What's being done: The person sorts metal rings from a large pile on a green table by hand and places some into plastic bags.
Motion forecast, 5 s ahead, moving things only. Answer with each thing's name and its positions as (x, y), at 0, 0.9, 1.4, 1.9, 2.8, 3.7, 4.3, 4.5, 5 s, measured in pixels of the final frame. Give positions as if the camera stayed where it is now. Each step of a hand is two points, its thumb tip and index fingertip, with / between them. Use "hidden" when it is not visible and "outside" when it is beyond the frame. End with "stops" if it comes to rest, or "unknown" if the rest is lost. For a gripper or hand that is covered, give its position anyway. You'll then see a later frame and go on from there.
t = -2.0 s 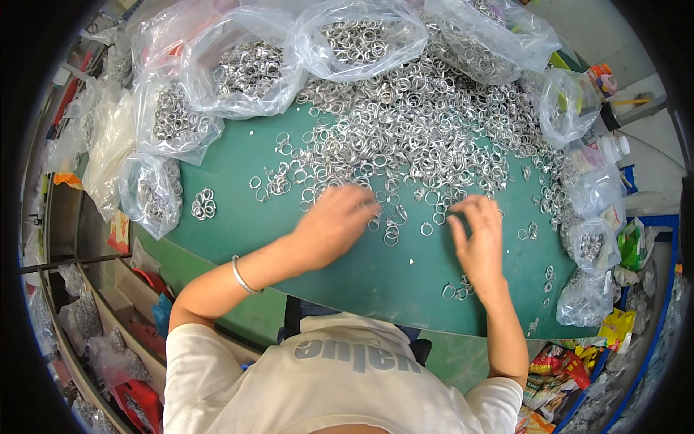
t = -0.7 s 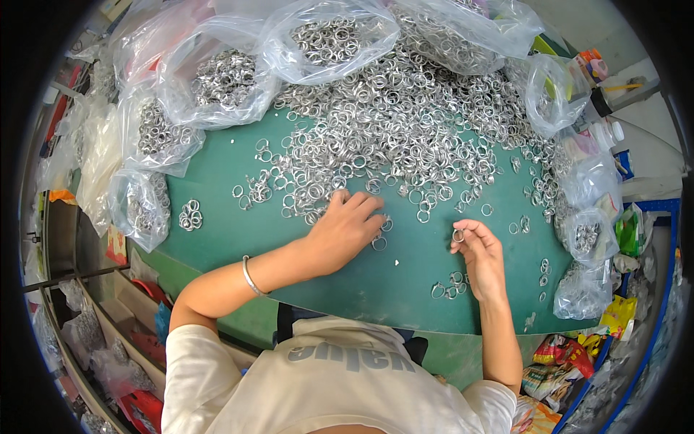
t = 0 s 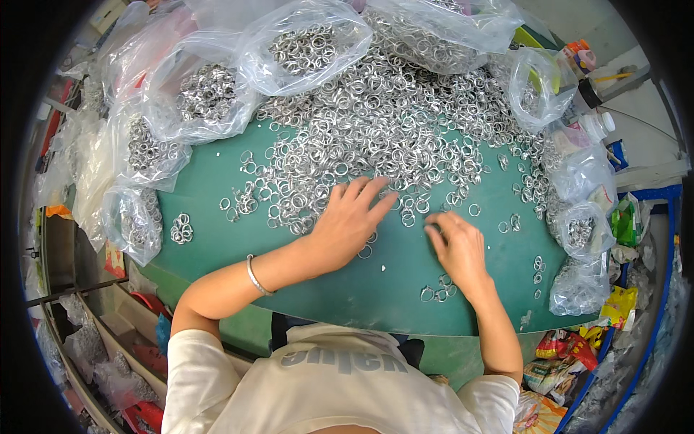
silver metal ring: hidden (452, 196) (461, 241) (432, 265) (440, 281) (442, 276) (407, 276) (390, 271) (353, 281)
silver metal ring: hidden hidden hidden hidden (419, 281) (333, 271) (227, 255) stops
left hand: (370, 219)/(393, 195) (373, 206)/(382, 200) (372, 212)/(384, 202) (398, 278)/(413, 252) (410, 285)/(422, 266) (330, 267)/(334, 261) (231, 249)/(230, 241) (226, 220)/(224, 203) (317, 281)/(319, 259)
right hand: (429, 233)/(430, 219) (455, 202)/(458, 190) (469, 233)/(463, 233) (430, 262)/(422, 260) (423, 277)/(420, 274) (427, 285)/(428, 262) (400, 277)/(390, 275) (386, 273)/(375, 264) (355, 276)/(347, 277)

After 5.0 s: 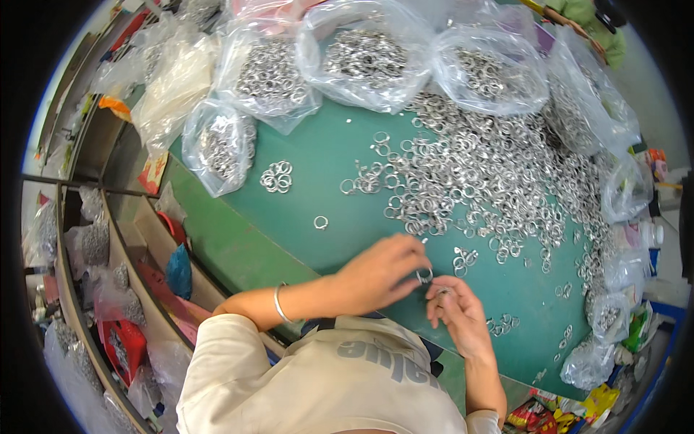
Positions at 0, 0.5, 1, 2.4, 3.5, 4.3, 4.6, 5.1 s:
silver metal ring: (442, 293) (562, 340) hidden hidden hidden hidden hidden hidden
silver metal ring: hidden hidden hidden hidden (437, 274) (428, 266) (430, 272) (369, 247)
silver metal ring: hidden hidden hidden (511, 252) (487, 258) (438, 269) (444, 273) (452, 285)
left hand: (411, 282)/(427, 263) (379, 223)/(394, 191) (393, 213)/(399, 178) (417, 227)/(430, 201) (434, 276)/(445, 264) (432, 275)/(442, 253) (433, 282)/(444, 251) (373, 251)/(380, 229)
right hand: (446, 289)/(437, 287) (558, 338)/(559, 338) (521, 301)/(521, 293) (499, 257)/(515, 241) (468, 273)/(470, 241) (436, 287)/(445, 248) (441, 281)/(444, 252) (454, 286)/(447, 272)

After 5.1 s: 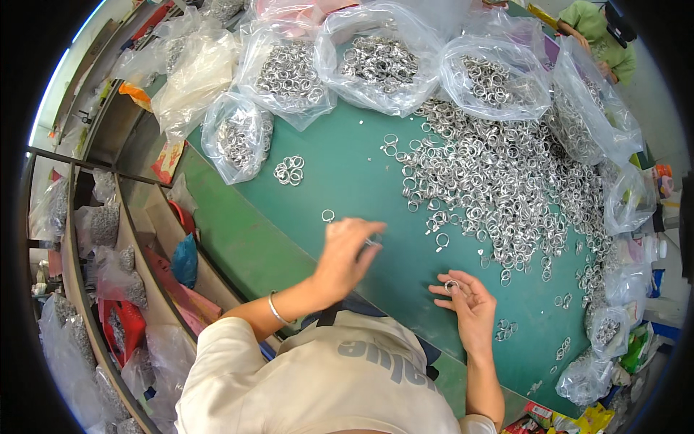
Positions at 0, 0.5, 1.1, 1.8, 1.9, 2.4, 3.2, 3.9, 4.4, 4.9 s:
silver metal ring: (371, 242) (350, 230) (325, 215) stops
silver metal ring: (451, 285) (556, 345) hidden hidden hidden hidden hidden hidden hidden hidden
silver metal ring: hidden hidden hidden hidden hidden hidden (469, 242) (455, 231) (449, 252) (451, 267)
left hand: (375, 248)/(383, 226) (331, 220)/(336, 209) (417, 231)/(435, 210) (455, 226)/(464, 215) (456, 230)/(465, 218) (459, 235)/(469, 226) (464, 243)/(473, 236) (448, 231)/(460, 227) (445, 250)/(456, 248) (446, 265)/(457, 263)
right hand: (453, 286)/(446, 272) (556, 344)/(558, 343) (503, 288)/(516, 273) (490, 242)/(499, 230) (490, 240)/(497, 232) (491, 258)/(496, 246) (515, 265)/(522, 258) (493, 289)/(502, 271) (513, 271)/(520, 263) (504, 267)/(511, 254)

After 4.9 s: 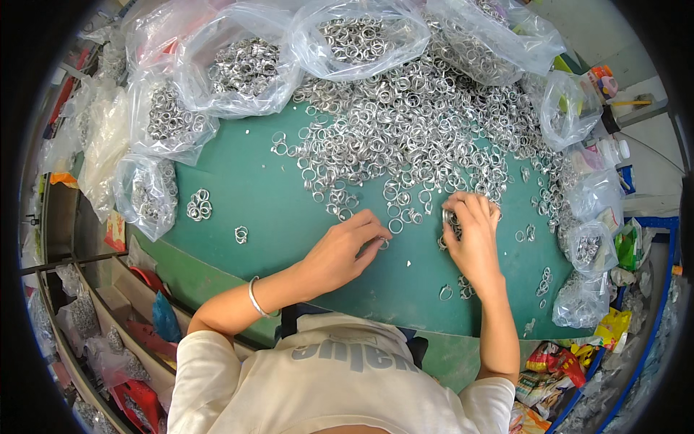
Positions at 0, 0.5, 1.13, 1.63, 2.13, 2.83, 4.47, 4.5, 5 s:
silver metal ring: (384, 244) (385, 246) (386, 252) (387, 253) (386, 246) (406, 273) hidden hidden hidden
silver metal ring: hidden hidden (475, 213) (459, 195) (418, 246) (413, 271) hidden hidden hidden
left hand: (377, 244)/(388, 238) (380, 247)/(390, 241) (382, 251)/(390, 245) (383, 251)/(391, 246) (381, 254)/(392, 236) (400, 285)/(414, 250) (386, 224)/(401, 209) (385, 221)/(400, 206) (366, 193)/(389, 174)
right hand: (447, 224)/(450, 209) (442, 194)/(446, 189) (471, 218)/(474, 209) (458, 199)/(463, 196) (422, 247)/(422, 238) (416, 276)/(415, 264) (473, 232)/(479, 226) (473, 230)/(479, 226) (457, 242)/(461, 238)

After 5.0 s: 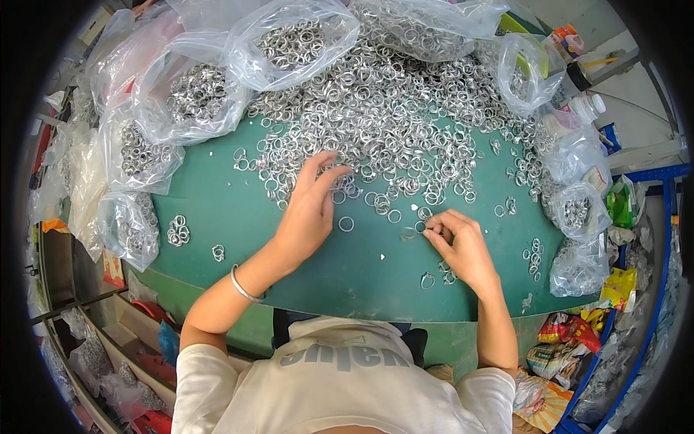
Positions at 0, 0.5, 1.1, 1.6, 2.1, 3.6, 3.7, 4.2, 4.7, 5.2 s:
silver metal ring: hidden (444, 205) (440, 221) (407, 253) (453, 208) (465, 265) (447, 266) hidden hidden hidden
silver metal ring: hidden hidden hidden (376, 199) (382, 252) (381, 248) (382, 248) (316, 277) (259, 270) (259, 270)
left hand: (329, 193)/(347, 171) (371, 211)/(387, 189) (397, 228)/(411, 202) (368, 228)/(383, 209) (369, 265)/(379, 255) (372, 261)/(380, 251) (373, 261)/(382, 248) (323, 281)/(322, 269) (261, 266)/(257, 253) (227, 251)/(217, 233)
right hand: (432, 227)/(436, 222) (448, 207)/(450, 202) (443, 219)/(439, 216) (411, 251)/(409, 243) (448, 215)/(451, 206) (468, 266)/(469, 265) (452, 269)/(453, 266) (330, 276)/(330, 266) (332, 206)/(327, 167) (389, 220)/(389, 196)

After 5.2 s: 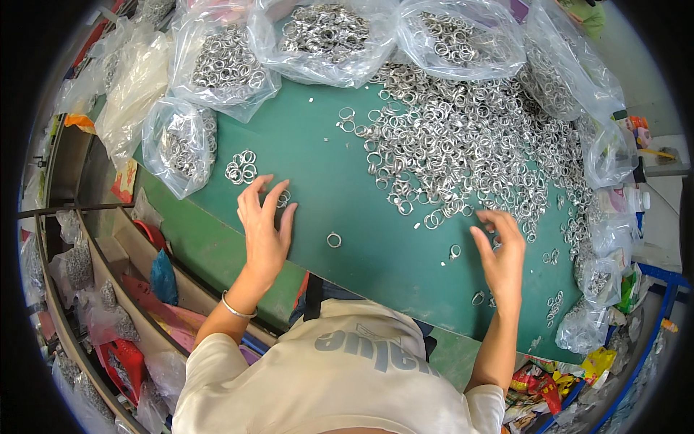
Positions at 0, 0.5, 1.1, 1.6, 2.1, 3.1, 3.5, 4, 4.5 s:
silver metal ring: hidden hidden hidden (408, 254) (407, 262) (413, 264) (246, 158) stops
silver metal ring: hidden (483, 211) (416, 252) (418, 260) (418, 263) (469, 240) (468, 241) (390, 241) hidden
left hand: (290, 207)/(290, 185) (373, 227)/(387, 202) (407, 260)/(422, 235) (405, 268)/(420, 240) (407, 276)/(426, 244) (408, 274)/(417, 259) (252, 167)/(244, 155) (367, 243)/(380, 222) (382, 269)/(397, 256)
right hand: (466, 234)/(475, 213) (481, 217)/(485, 207) (422, 254)/(427, 248) (424, 263)/(430, 252) (427, 270)/(432, 262) (471, 250)/(477, 239) (457, 247)/(463, 235) (396, 253)/(398, 248) (424, 222)/(422, 207)

